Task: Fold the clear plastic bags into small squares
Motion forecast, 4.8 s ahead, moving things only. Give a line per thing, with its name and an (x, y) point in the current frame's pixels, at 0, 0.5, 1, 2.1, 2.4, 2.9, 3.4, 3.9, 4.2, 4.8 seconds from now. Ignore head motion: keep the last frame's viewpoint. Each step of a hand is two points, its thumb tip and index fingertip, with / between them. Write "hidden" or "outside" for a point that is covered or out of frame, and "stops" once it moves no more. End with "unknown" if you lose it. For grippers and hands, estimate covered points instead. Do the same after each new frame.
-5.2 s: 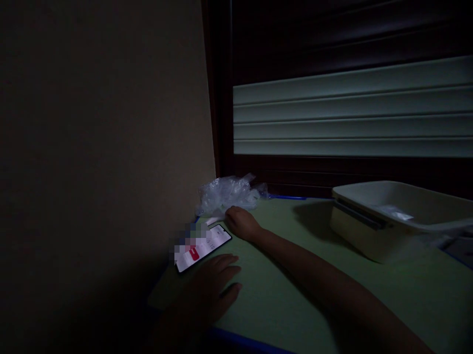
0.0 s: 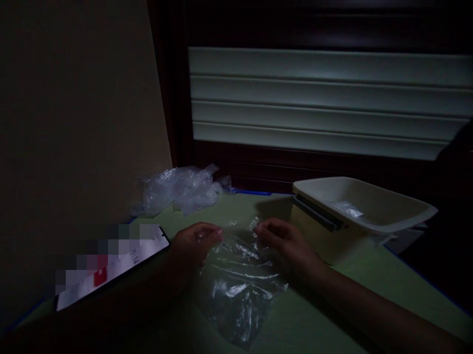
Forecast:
clear plastic bag: (240, 280) (283, 274) (245, 274) (242, 268) (246, 265) (250, 261) (253, 265) (256, 265) (249, 271) (247, 276)
left hand: (222, 233)/(217, 234) (228, 224)/(215, 225) (208, 224)/(199, 208) (226, 271)/(229, 241) (226, 270)/(229, 240) (226, 269)/(229, 240) (227, 269)/(229, 240) (223, 267)/(229, 239) (221, 269)/(234, 242) (235, 271)/(236, 272)
right hand: (256, 225)/(259, 236) (291, 197)/(290, 198) (269, 223)/(264, 217) (250, 264)/(246, 235) (271, 263)/(264, 236) (278, 303)/(261, 299) (271, 343)/(252, 336) outside/(263, 343) (265, 280)/(252, 256) (267, 278)/(254, 259)

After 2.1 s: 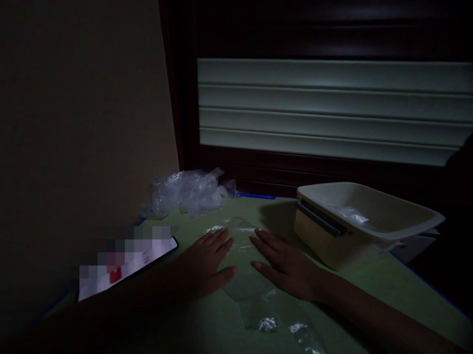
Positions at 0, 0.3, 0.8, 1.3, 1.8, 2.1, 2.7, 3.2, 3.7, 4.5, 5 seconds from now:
clear plastic bag: (248, 270) (252, 267) (255, 263) (259, 267) (261, 268) (255, 273) (253, 278) (253, 278) (252, 277) (248, 271) (244, 268)
left hand: (233, 272)/(235, 243) (232, 272)/(234, 242) (232, 271)/(235, 242) (233, 270)/(235, 242) (229, 269)/(235, 242) (228, 271)/(239, 244) (241, 273)/(242, 274) (223, 270)/(241, 265) (244, 282)/(242, 271) (226, 254)/(230, 237) (222, 256)/(228, 238)
right hand: (256, 266)/(252, 238) (276, 266)/(270, 239) (284, 305)/(267, 299) (277, 341)/(258, 334) (293, 353)/(269, 342) (270, 282)/(258, 259) (272, 280)/(260, 262) (273, 279)/(260, 262) (272, 280)/(259, 261) (257, 256)/(257, 231) (243, 282)/(249, 251)

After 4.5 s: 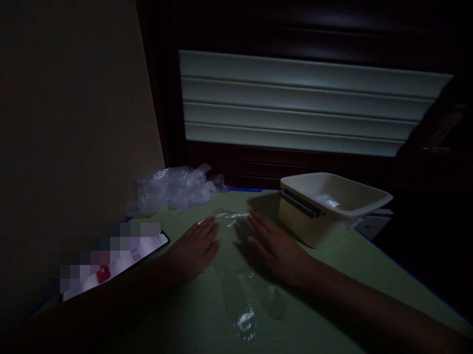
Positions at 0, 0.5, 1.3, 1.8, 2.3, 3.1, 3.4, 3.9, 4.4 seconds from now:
clear plastic bag: (238, 258) (235, 256) (235, 258) (240, 254) (240, 256) (237, 258) (235, 254) (235, 250) (240, 246)
left hand: (217, 245)/(221, 229) (213, 248)/(218, 230) (223, 261)/(215, 228) (223, 262)/(213, 228) (222, 261)/(213, 228) (222, 255)/(222, 230) (220, 255)/(223, 234) (220, 275)/(224, 273) (223, 272)/(228, 269)
right hand: (246, 243)/(245, 221) (234, 266)/(239, 240) (225, 236)/(227, 216) (251, 227)/(254, 216) (253, 227)/(250, 220) (235, 276)/(228, 247) (234, 272)/(230, 243) (250, 256)/(235, 240) (240, 292)/(243, 299)

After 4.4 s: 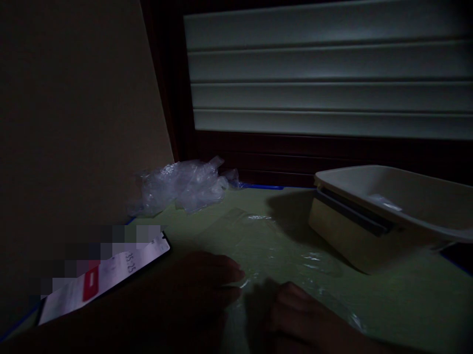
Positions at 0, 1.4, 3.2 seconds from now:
right hand: (261, 347)/(264, 352) (262, 330)/(260, 330) (272, 312)/(256, 299)

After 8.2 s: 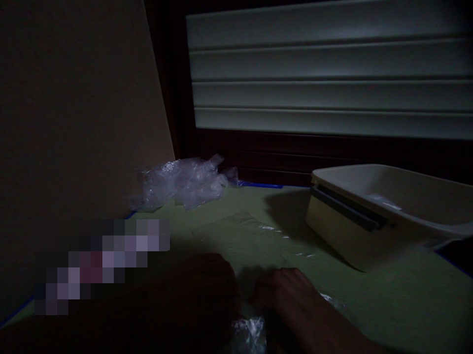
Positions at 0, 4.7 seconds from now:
right hand: (277, 316)/(251, 309) (268, 334)/(254, 337)

